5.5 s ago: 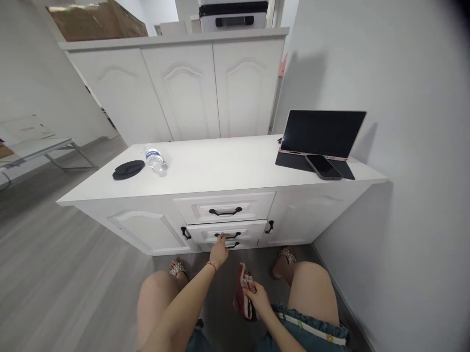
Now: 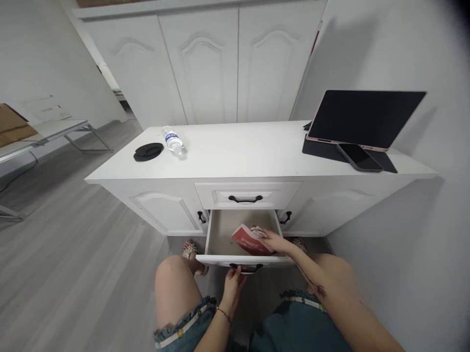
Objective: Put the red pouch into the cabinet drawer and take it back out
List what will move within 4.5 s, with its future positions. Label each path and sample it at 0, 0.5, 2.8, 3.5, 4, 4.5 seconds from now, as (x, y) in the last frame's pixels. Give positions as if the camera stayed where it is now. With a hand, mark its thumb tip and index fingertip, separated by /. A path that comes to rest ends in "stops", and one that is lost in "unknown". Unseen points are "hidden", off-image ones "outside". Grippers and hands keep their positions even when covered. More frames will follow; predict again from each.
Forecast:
red and white folded cloth pouch: (251, 241) (305, 251) (242, 242) (274, 243) (281, 245) (263, 251)
white drawer with black handle: (246, 263) (246, 247) hidden (246, 240) stops
left hand: (241, 266)/(240, 270) (242, 250)/(240, 253) unknown
right hand: (259, 239)/(252, 229) (311, 240)/(314, 232) (235, 252)/(228, 244) (273, 254)/(266, 239) (274, 246)/(277, 243) (261, 247)/(264, 245)

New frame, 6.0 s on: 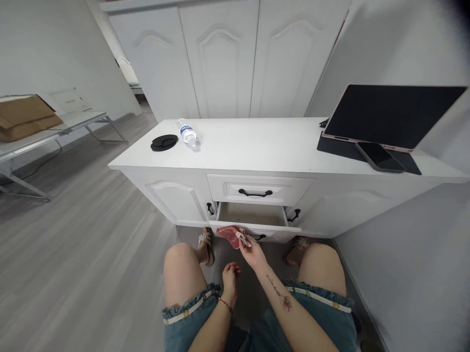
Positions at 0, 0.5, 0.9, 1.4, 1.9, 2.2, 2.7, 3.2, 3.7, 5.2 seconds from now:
red and white folded cloth pouch: (233, 236) (253, 238) (266, 238) (284, 240) (280, 251) (278, 257) (275, 257) (268, 260) (260, 266) (247, 262)
white drawer with black handle: (254, 234) (254, 234) (254, 234) (253, 231) (253, 222) (252, 217) (252, 211) stops
left hand: (237, 265)/(235, 265) (244, 265)/(242, 264) (247, 247)/(245, 244) (249, 236)/(249, 239) (250, 228)/(249, 231) (249, 221)/(247, 224) (249, 213)/(247, 217) (251, 224)/(250, 229) (249, 247)/(257, 253) (234, 246)/(240, 250)
right hand: (246, 237)/(246, 231) (265, 238)/(263, 230) (281, 239)/(283, 233) (297, 244)/(299, 240) unknown

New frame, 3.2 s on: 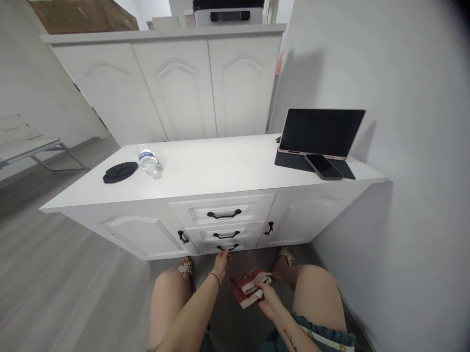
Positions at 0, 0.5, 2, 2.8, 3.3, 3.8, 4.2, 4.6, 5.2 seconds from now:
red and white folded cloth pouch: (249, 287) (237, 300) (224, 298) (226, 299) (225, 299) (230, 305) (239, 294) (248, 289) (245, 297)
left hand: (229, 247)/(228, 253) (225, 279)/(234, 284) (208, 281)/(215, 285) (207, 284)/(215, 286) (209, 284)/(214, 284) (222, 292)/(218, 287) (225, 277)/(220, 276) (220, 219)/(218, 221) (222, 216)/(218, 221)
right hand: (253, 282)/(256, 280) (245, 295)/(241, 288) (239, 289)/(244, 293) (249, 298)/(251, 296) (249, 298)/(252, 293) (241, 290)/(237, 291) (244, 285)/(241, 286) (250, 281)/(247, 279) (245, 290)/(243, 287)

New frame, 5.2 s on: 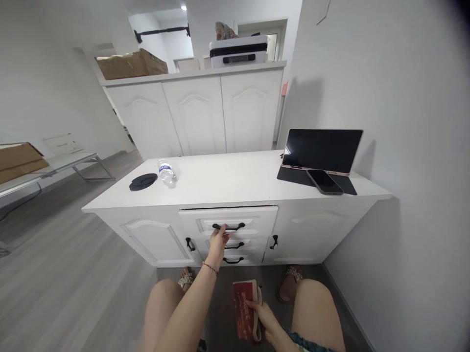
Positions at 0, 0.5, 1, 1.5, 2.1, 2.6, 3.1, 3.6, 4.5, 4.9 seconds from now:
red and white folded cloth pouch: (247, 310) (247, 312) (261, 291) (283, 258) (215, 247) (206, 242) (212, 226) (226, 220) (248, 231) (251, 250)
white drawer with black handle: (229, 221) (230, 242) (230, 252) (230, 271) (229, 274) (229, 281) stops
left hand: (227, 224)/(223, 229) (225, 246)/(224, 253) (224, 257)/(224, 265) (224, 276)/(225, 287) (222, 280)/(223, 294) (221, 288)/(221, 303) (222, 293)/(223, 308) stops

